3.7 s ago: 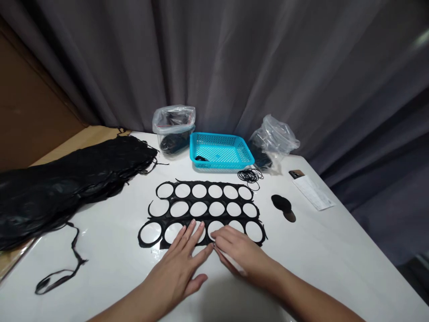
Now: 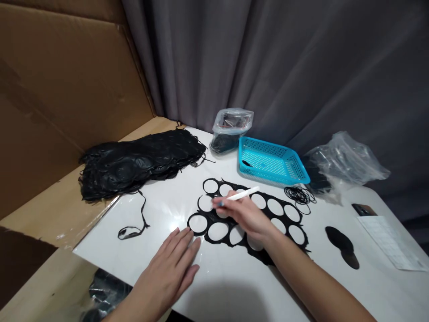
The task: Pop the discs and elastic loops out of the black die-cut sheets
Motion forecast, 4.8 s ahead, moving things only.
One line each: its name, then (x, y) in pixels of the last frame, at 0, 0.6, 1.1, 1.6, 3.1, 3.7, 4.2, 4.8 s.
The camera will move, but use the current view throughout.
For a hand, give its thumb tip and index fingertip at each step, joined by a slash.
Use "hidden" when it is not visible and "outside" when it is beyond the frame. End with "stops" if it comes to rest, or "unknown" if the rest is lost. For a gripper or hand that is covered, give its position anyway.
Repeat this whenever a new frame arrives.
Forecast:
white pen-shaped craft knife: (239, 195) (215, 221) (208, 263) (242, 262) (242, 262) (242, 262) (243, 281) (226, 260)
thin black elastic loop: hidden hidden hidden hidden (204, 216) (296, 188) hidden hidden
left hand: (196, 265)/(203, 243) (196, 267)/(201, 248) (196, 265)/(202, 246) (196, 262)/(201, 246) (192, 252)/(197, 250) (196, 256)/(197, 244) (192, 254)/(197, 252) (189, 255)/(196, 253)
right hand: (223, 201)/(225, 205) (202, 229)/(204, 234) (200, 244)/(194, 242) (255, 188)/(255, 188) (203, 216)/(206, 213) (304, 186)/(301, 186) (243, 269)/(238, 274) (218, 262)/(207, 261)

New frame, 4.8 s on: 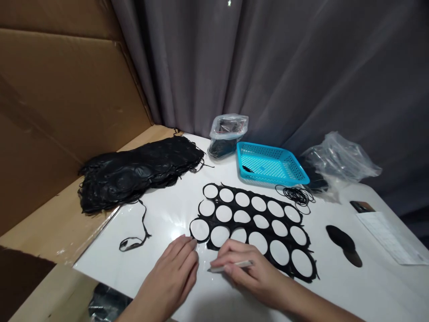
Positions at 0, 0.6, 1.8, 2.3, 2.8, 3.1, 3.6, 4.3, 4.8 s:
white pen-shaped craft knife: (230, 267) (219, 231) (247, 181) (234, 195) (230, 198) (233, 200) (225, 203) (220, 210) (217, 215)
thin black elastic loop: hidden (198, 230) (229, 186) (206, 209) (201, 206) (202, 206) (189, 196) (189, 199) (187, 202)
left hand: (193, 263)/(200, 261) (193, 264)/(200, 261) (193, 262)/(199, 261) (205, 231)/(201, 228) (195, 206)/(191, 207) (202, 221)/(208, 219) (186, 189)/(179, 187) (184, 194)/(181, 185) (182, 195)/(179, 183)
right hand: (223, 269)/(211, 269) (206, 235)/(207, 237) (240, 178)/(238, 181) (214, 199)/(216, 204) (211, 195)/(212, 201) (213, 197)/(215, 206) (208, 202)/(209, 210) (198, 221)/(201, 224) (196, 231)/(199, 233)

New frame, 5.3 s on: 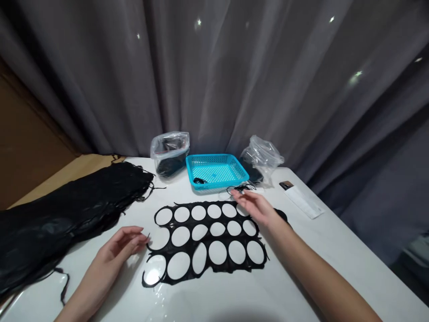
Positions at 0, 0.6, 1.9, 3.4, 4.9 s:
white pen-shaped craft knife: (228, 238) (280, 224) (302, 206) (274, 256) (262, 228)
left hand: (140, 237)/(140, 230) (229, 274)/(243, 257) (247, 295)/(262, 266) (246, 261)/(256, 238) (243, 245)/(245, 221)
right hand: (241, 192)/(242, 192) (262, 227)/(265, 231) (288, 204)/(286, 208) (257, 240)/(252, 241) (252, 214)/(249, 215)

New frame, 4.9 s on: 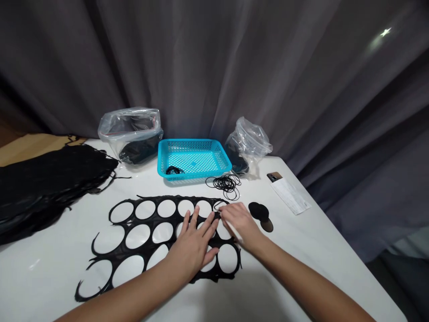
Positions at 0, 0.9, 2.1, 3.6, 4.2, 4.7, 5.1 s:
white pen-shaped craft knife: (235, 231) (262, 178) (239, 192) (196, 240) (216, 186) (178, 209) (178, 210)
thin black elastic loop: (220, 208) (237, 183) hidden hidden hidden hidden hidden
thin black elastic loop: hidden hidden hidden (184, 211) (194, 200) hidden hidden
left hand: (213, 247)/(218, 221) (203, 247)/(205, 220) (200, 249)/(202, 223) (180, 249)/(181, 221) (170, 251)/(166, 221) (163, 256)/(161, 225) (163, 255)/(162, 225)
right hand: (226, 214)/(222, 215) (246, 180)/(248, 185) (220, 192)/(219, 195) (184, 223)/(182, 227) (197, 189)/(207, 191) (161, 220)/(164, 223) (162, 219)/(165, 224)

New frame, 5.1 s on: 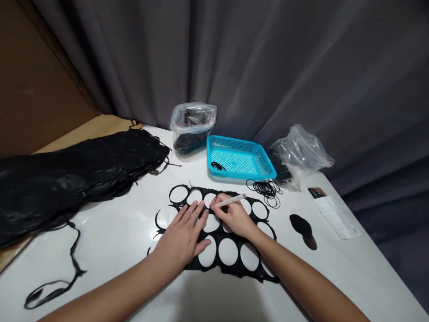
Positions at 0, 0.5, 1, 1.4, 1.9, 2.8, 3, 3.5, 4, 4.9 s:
white pen-shaped craft knife: (229, 200) (266, 187) (237, 185) (234, 182) (206, 196) (273, 169) (237, 187) (227, 191) (226, 194) (189, 195)
black die-cut sheet with round holes: (219, 231) (220, 231) (219, 232) (218, 233) (215, 233) (217, 233) (215, 236) (213, 241) (213, 241) (211, 235)
thin black elastic loop: hidden (250, 183) (215, 194) (211, 185) (189, 203) (251, 167) (211, 204) (198, 213) (195, 213) hidden
left hand: (210, 238)/(209, 210) (206, 239)/(208, 212) (195, 236)/(191, 210) (191, 234)/(189, 209) (190, 235)/(188, 210) (188, 234)/(188, 210) (192, 226)/(192, 198) (197, 215)/(200, 192) (191, 210)/(194, 188) (173, 231)/(177, 220)
right hand: (213, 206)/(217, 211) (253, 183)/(251, 189) (217, 187)/(223, 190) (210, 180)/(217, 184) (191, 203)/(193, 206) (246, 168)/(248, 174) (215, 195)/(222, 200) (200, 207)/(211, 209) (200, 211)/(209, 212) (174, 205)/(175, 207)

